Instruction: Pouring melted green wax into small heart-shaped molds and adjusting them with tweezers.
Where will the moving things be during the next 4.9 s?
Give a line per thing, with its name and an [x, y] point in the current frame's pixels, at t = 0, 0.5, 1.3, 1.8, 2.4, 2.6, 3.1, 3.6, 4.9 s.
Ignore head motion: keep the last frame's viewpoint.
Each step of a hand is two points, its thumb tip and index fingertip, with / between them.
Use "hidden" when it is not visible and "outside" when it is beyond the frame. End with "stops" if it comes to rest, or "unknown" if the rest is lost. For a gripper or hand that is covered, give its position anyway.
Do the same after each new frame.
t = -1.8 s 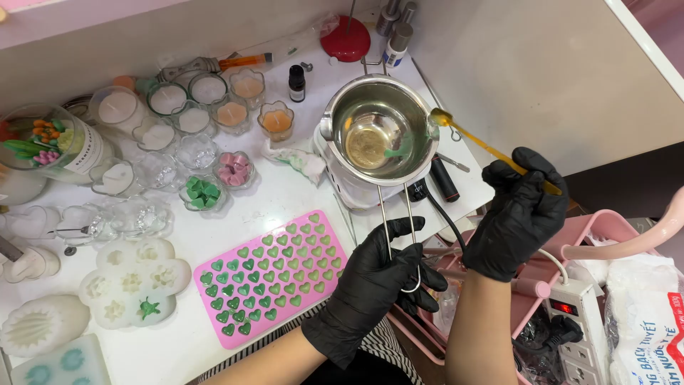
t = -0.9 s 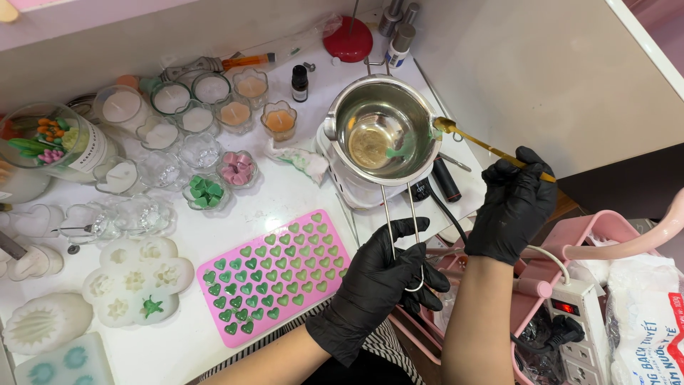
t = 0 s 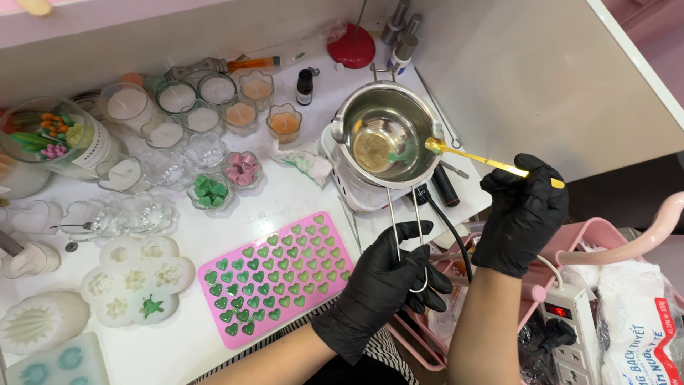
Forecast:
steel melting pot with wire handle: [388, 135] [393, 141] [408, 147] [412, 149] [412, 149] [417, 151] [414, 148] stops
long gold spoon: [494, 164] [465, 91] [487, 112] [507, 155] [507, 143] [504, 130] [514, 164] [540, 154] [511, 172]
left hand: [424, 252]/[431, 230] [435, 246]/[450, 244] [448, 252]/[460, 258] [449, 254]/[458, 260] [448, 256]/[456, 259] [446, 261]/[456, 260] [446, 256]/[457, 259] stops
right hand: [543, 170]/[524, 162] [493, 88]/[496, 78] [519, 105]/[502, 95] [529, 152]/[526, 143] [548, 155]/[552, 132] [538, 137]/[542, 118] [555, 163]/[546, 151] [595, 164]/[584, 153] [549, 176]/[546, 168]

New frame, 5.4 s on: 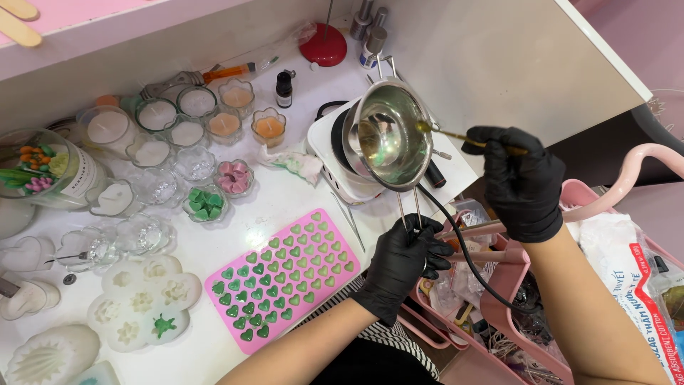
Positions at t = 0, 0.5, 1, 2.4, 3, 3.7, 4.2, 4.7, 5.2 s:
steel melting pot with wire handle: [389, 136] [390, 134] [392, 135] [397, 138] [394, 139] [401, 140] stops
long gold spoon: [470, 140] [457, 168] [476, 157] [452, 175] [443, 185] [452, 174] [463, 170] [449, 188] [456, 166]
left hand: [429, 231]/[437, 230] [428, 231]/[437, 228] [427, 231]/[434, 229] [423, 234]/[431, 231] [420, 232]/[430, 230] [417, 236]/[427, 233] [415, 237]/[425, 233] stops
right hand: [491, 145]/[497, 134] [476, 170]/[467, 161] [493, 160]/[488, 152] [477, 173]/[467, 168] [470, 183]/[459, 179] [496, 160]/[479, 161] [498, 168]/[486, 163] [489, 185]/[471, 186] [482, 168]/[472, 170]

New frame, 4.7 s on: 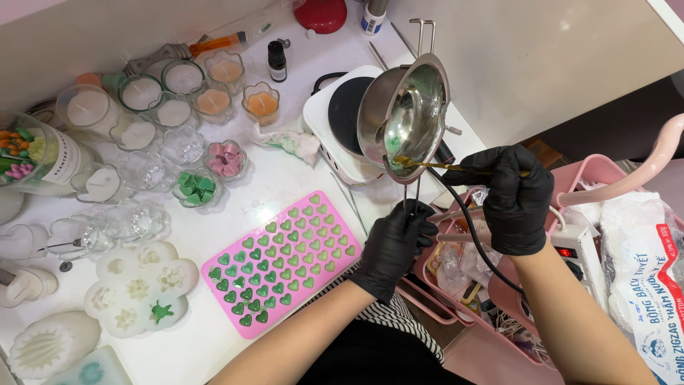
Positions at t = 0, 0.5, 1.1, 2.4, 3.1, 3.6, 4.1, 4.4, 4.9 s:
steel melting pot with wire handle: [408, 118] [408, 120] [391, 103] [383, 94] stops
long gold spoon: [457, 168] [466, 144] [449, 123] [418, 97] stops
small glass cup for green wax pieces: [197, 189] [197, 189] [197, 189] [200, 197] [288, 104] [361, 27] [269, 124] [227, 180] [207, 184]
left hand: [421, 219]/[429, 216] [420, 221]/[429, 219] [436, 212]/[444, 214] [239, 196]/[178, 187] [382, 67]/[383, 63] [370, 55]/[411, 33] [299, 156]/[271, 86] [239, 207]/[220, 163] [211, 212]/[186, 176]
right hand: [501, 164]/[481, 165] [494, 145]/[483, 147] [476, 119]/[473, 112] [480, 113]/[481, 96] [410, 173]/[437, 135] [415, 165]/[433, 137] [422, 166]/[427, 161] [419, 161]/[441, 131] [380, 192]/[386, 179]

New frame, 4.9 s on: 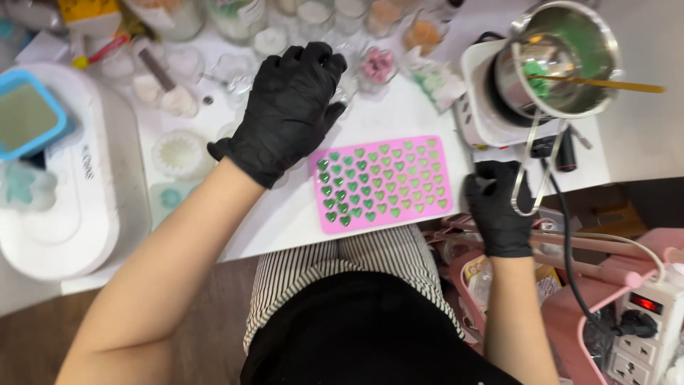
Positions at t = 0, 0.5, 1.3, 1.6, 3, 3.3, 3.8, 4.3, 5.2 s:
small glass cup for green wax pieces: [340, 86] [289, 123] stops
metal tweezers: [470, 160] [431, 205] [370, 225] [373, 225] [342, 220] [341, 216] [354, 218] stops
left hand: [336, 112]/[339, 66] [326, 250]/[319, 210] [315, 249]/[303, 245] [318, 247]/[308, 249] stops
right hand: [470, 178]/[483, 169] [456, 211]/[453, 202] [372, 230]/[380, 218] [374, 230]/[377, 219] [352, 222]/[351, 216] [350, 219]/[356, 213] [365, 221]/[363, 217] stops

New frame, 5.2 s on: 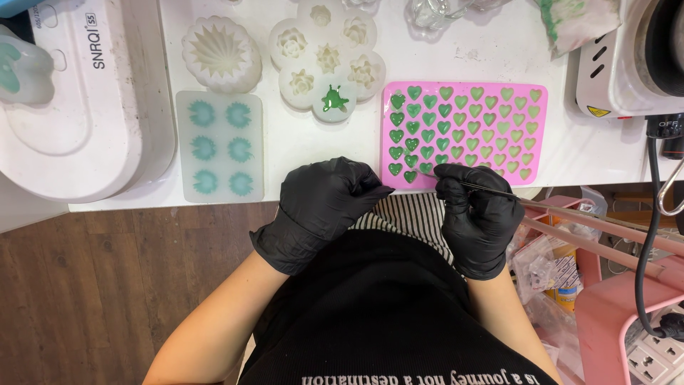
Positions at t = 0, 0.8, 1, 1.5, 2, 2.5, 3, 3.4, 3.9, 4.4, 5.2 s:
metal tweezers: [470, 185] [473, 181] [476, 180] [476, 180] [463, 179] [465, 178] [465, 172] [475, 163] [469, 164] [459, 162] [472, 168]
right hand: [448, 174]/[448, 170] [448, 171]/[447, 163] [450, 171]/[450, 165] [454, 171]/[454, 161] [437, 168]/[437, 159] [439, 168]/[438, 158] [438, 162]/[440, 151] [454, 159]/[454, 146] [444, 160]/[443, 148] [434, 158]/[431, 147] [448, 166]/[446, 152]

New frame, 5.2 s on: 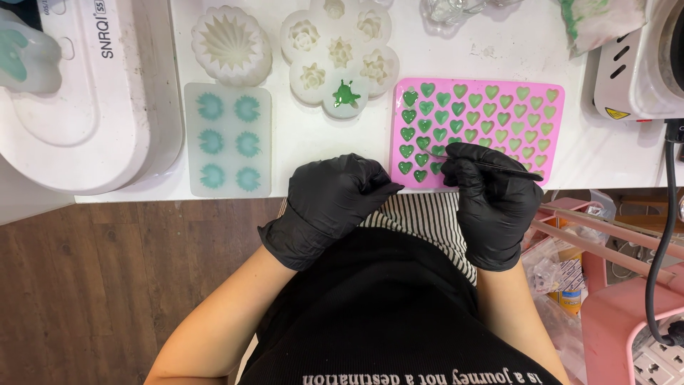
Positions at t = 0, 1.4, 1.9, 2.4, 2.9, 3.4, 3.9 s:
metal tweezers: [483, 166] [473, 148] [470, 145] [464, 142] [479, 120] [469, 115] [468, 122]
right hand: [458, 162]/[457, 149] [442, 148]/[443, 131] [442, 146]/[439, 134] [440, 143]/[435, 129] [452, 122]/[454, 109] [445, 117]/[445, 103] [444, 126]/[443, 110]

